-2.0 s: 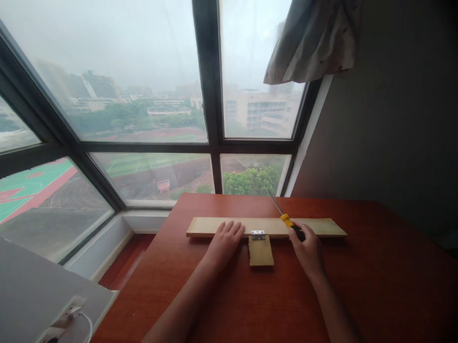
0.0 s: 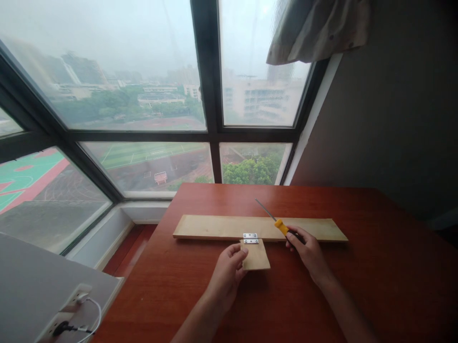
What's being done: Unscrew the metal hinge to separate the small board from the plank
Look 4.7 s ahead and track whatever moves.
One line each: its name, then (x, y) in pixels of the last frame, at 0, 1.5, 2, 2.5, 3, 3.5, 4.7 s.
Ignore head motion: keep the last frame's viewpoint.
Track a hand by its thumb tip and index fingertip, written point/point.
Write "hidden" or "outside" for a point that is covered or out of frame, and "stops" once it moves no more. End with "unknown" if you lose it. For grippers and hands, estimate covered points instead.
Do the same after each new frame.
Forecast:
yellow and black screwdriver: (282, 227) (280, 228) (276, 229) (277, 230) (267, 228) (260, 222) (260, 220)
left hand: (251, 250)/(249, 246) (258, 245)/(255, 241) (258, 246)/(254, 241) (258, 247)/(253, 242) (259, 247)/(254, 241) (261, 247)/(260, 241) (258, 246)/(252, 236)
right hand: (287, 232)/(284, 228) (285, 224)/(286, 223) (282, 226)/(283, 226) (283, 224)/(287, 229) (270, 223)/(272, 226) (257, 215)/(256, 204) (262, 213)/(256, 202)

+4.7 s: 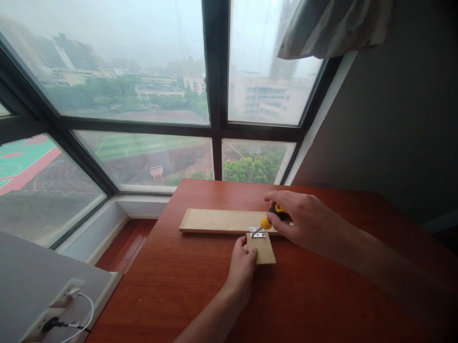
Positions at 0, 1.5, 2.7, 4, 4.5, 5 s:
right hand: (271, 213)/(263, 202) (271, 215)/(268, 205) (281, 221)/(269, 204) (280, 218)/(270, 209) (278, 216)/(268, 203) (275, 213)/(267, 203)

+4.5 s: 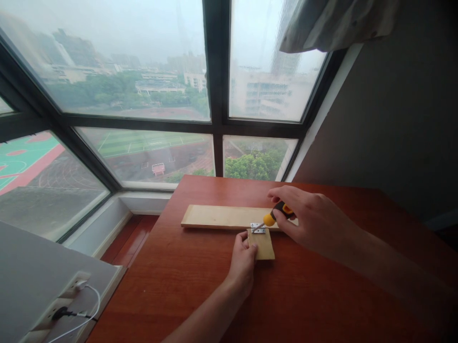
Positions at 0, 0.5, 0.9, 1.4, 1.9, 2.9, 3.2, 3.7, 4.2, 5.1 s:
right hand: (279, 211)/(269, 199) (275, 209)/(268, 198) (272, 209)/(268, 198) (276, 210)/(266, 197) (275, 211)/(265, 197) (268, 209)/(262, 192) (274, 213)/(259, 194) (270, 211)/(260, 192) (267, 206)/(262, 189) (267, 202)/(263, 187)

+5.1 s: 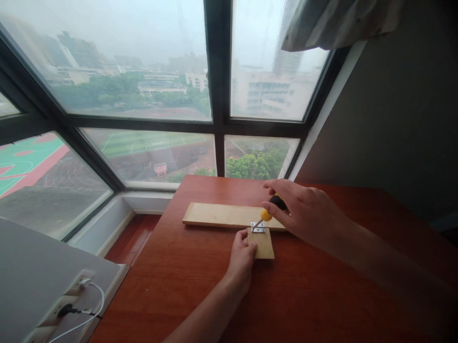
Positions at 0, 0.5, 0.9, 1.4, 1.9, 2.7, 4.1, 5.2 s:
yellow and black screwdriver: (268, 212) (267, 212) (266, 213) (265, 213) (265, 212) (265, 212) (270, 210) (288, 217)
right hand: (269, 202)/(265, 187) (268, 201)/(263, 187) (266, 203)/(263, 189) (271, 205)/(262, 193) (274, 210)/(260, 193) (271, 204)/(260, 189) (274, 196)/(268, 186) (283, 198)/(271, 181)

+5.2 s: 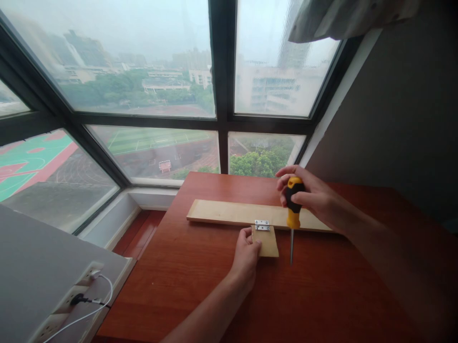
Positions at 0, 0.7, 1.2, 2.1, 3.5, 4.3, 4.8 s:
yellow and black screwdriver: (293, 215) (307, 238) (307, 237) (260, 228) (296, 238) (310, 230) (323, 222)
metal screw: (256, 228) hidden hidden hidden (288, 239) (288, 244) (288, 244)
left hand: (264, 242)/(257, 231) (261, 228)/(258, 232) (267, 233)/(259, 233) (268, 239)/(259, 234) (265, 243)/(258, 231) stops
right hand: (288, 196)/(276, 178) (257, 229)/(260, 228) (260, 233)/(258, 229) (258, 231)/(257, 231) (291, 240)/(291, 243) (301, 230)/(298, 228) (316, 206)/(308, 195)

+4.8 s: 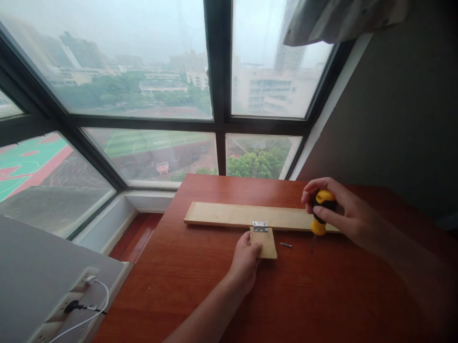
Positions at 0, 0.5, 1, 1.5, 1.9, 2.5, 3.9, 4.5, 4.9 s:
yellow and black screwdriver: (319, 222) (288, 211) (287, 211) (288, 211) (283, 214) stops
right hand: (312, 206)/(305, 195) (296, 197)/(296, 192) (295, 197)/(296, 191) (296, 198)/(296, 192) (283, 204)/(287, 195) (286, 206)/(286, 194) (292, 211)/(285, 197) (286, 207)/(282, 202) (284, 207)/(281, 194)

